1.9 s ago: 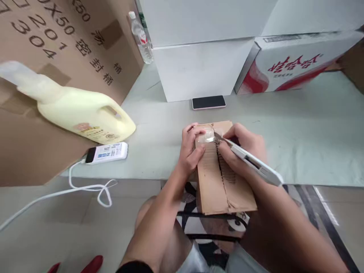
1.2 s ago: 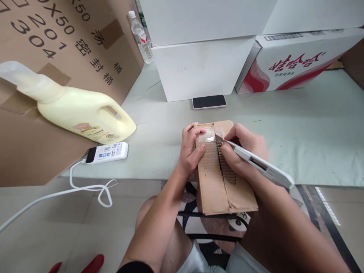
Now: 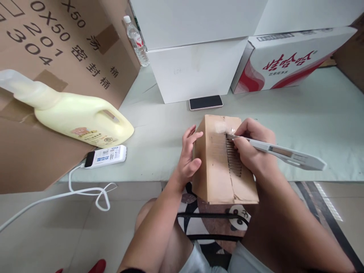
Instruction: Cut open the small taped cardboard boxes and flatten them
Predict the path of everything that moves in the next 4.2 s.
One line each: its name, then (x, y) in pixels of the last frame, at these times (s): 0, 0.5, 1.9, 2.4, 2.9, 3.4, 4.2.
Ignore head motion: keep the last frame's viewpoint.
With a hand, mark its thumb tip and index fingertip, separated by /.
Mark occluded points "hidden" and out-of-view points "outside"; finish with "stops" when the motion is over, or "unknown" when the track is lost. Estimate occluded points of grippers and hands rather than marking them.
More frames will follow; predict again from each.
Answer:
small cardboard box with torn patch: (223, 161) (223, 145) (208, 141) (195, 141) (197, 142) stops
white utility knife: (279, 152) (286, 144) (265, 153) (258, 169) (281, 167) (272, 174) (307, 165)
left hand: (200, 164)/(203, 134) (209, 187)/(208, 146) (157, 140)/(168, 131) (161, 139)/(161, 129) (162, 140)/(162, 129) stops
right hand: (237, 140)/(240, 140) (244, 132)/(246, 131) (245, 144)/(248, 135) (238, 151)/(236, 144) (248, 152)/(244, 152) (241, 159)/(240, 161) (272, 148)/(270, 151)

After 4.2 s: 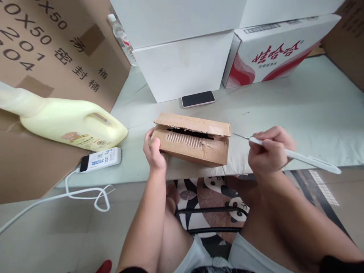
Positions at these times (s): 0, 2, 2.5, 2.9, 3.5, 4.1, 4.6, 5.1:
small cardboard box with torn patch: (192, 140) (175, 148) (173, 145) (180, 134) (204, 121) (217, 114) (181, 101) (182, 107)
white utility knife: (293, 155) (229, 139) (230, 133) (246, 127) stops
left hand: (155, 138)/(157, 129) (123, 135)/(136, 134) (121, 134)/(131, 133) (145, 126)/(149, 124) (152, 129)/(161, 129) (190, 146)/(182, 123) (162, 131)/(163, 133) (166, 133)/(163, 134)
right hand: (260, 140)/(258, 143) (230, 142)/(230, 134) (220, 141)/(219, 136) (211, 155)/(209, 133) (222, 137)/(217, 137) (224, 132)/(221, 130) (246, 130)/(231, 118) (231, 131)/(218, 124)

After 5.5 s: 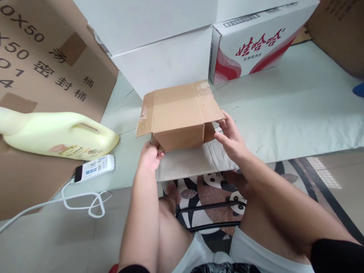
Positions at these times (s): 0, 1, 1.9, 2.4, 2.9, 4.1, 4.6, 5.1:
small cardboard box with torn patch: (179, 115) (186, 119) (189, 127) (183, 148) (176, 142) (160, 129) (165, 127) (177, 102)
left hand: (164, 139)/(160, 142) (169, 146)/(168, 137) (158, 147)/(163, 136) unknown
right hand: (213, 134)/(211, 112) (204, 135)/(209, 122) (226, 120)/(231, 129) (223, 131)/(227, 135) (213, 134)/(215, 137) (209, 134)/(210, 126) (202, 136)/(204, 132) (209, 133)/(212, 123)

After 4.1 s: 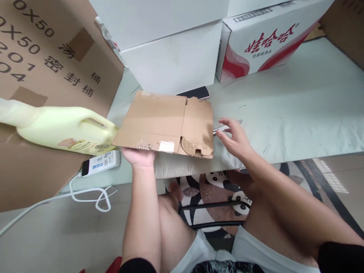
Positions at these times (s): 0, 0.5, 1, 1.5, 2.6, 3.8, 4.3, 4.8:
small cardboard box with torn patch: (166, 125) (171, 123) (184, 98) (201, 106) (166, 116) (182, 102) (206, 108) outside
left hand: (121, 130)/(141, 114) (120, 130)/(139, 118) (148, 129)/(147, 126) (147, 127)/(143, 128) (173, 138)/(172, 136) (198, 135)/(205, 142) (206, 149)/(210, 144) (207, 154)/(212, 149)
right hand: (216, 131)/(217, 123) (208, 134)/(210, 130) (215, 131)/(219, 120) (223, 126)/(222, 122) (207, 139)/(206, 123) (208, 135)/(203, 144) (220, 130)/(225, 130) (356, 147)/outside

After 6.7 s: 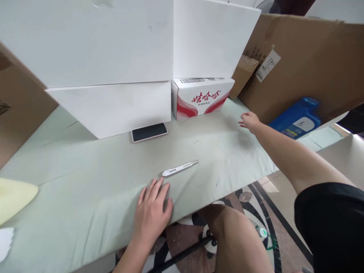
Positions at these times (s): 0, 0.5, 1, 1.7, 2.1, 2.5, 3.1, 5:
small cardboard box with torn patch: (243, 74) (243, 73) (235, 93) (234, 103) stops
right hand: (237, 112)/(239, 114) (237, 91)/(233, 93) (228, 100)/(228, 101) (148, 203)/(140, 195) (126, 215)/(118, 203) (131, 214)/(124, 202) (136, 211)/(130, 196) (9, 110)/(43, 116)

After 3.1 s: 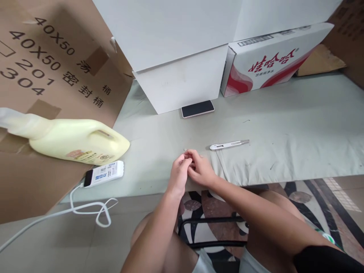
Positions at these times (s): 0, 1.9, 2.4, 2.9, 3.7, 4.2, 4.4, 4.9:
small brown cardboard box: hidden (118, 88) (148, 139) (188, 147) (192, 155) (191, 159) (192, 159) (181, 157)
left hand: (193, 159)/(195, 158) (149, 157)/(142, 172) (113, 163)/(118, 170) (143, 133)/(152, 126) (154, 134)/(155, 134) (176, 143)/(174, 131) (176, 145)/(181, 135) (151, 142)/(158, 134)
right hand: (187, 167)/(183, 156) (111, 85)/(125, 91) (194, 137)/(184, 141) (235, 174)/(228, 174) (229, 184)/(231, 157) (219, 184)/(208, 176) (219, 185)/(210, 172) (228, 147)/(223, 139)

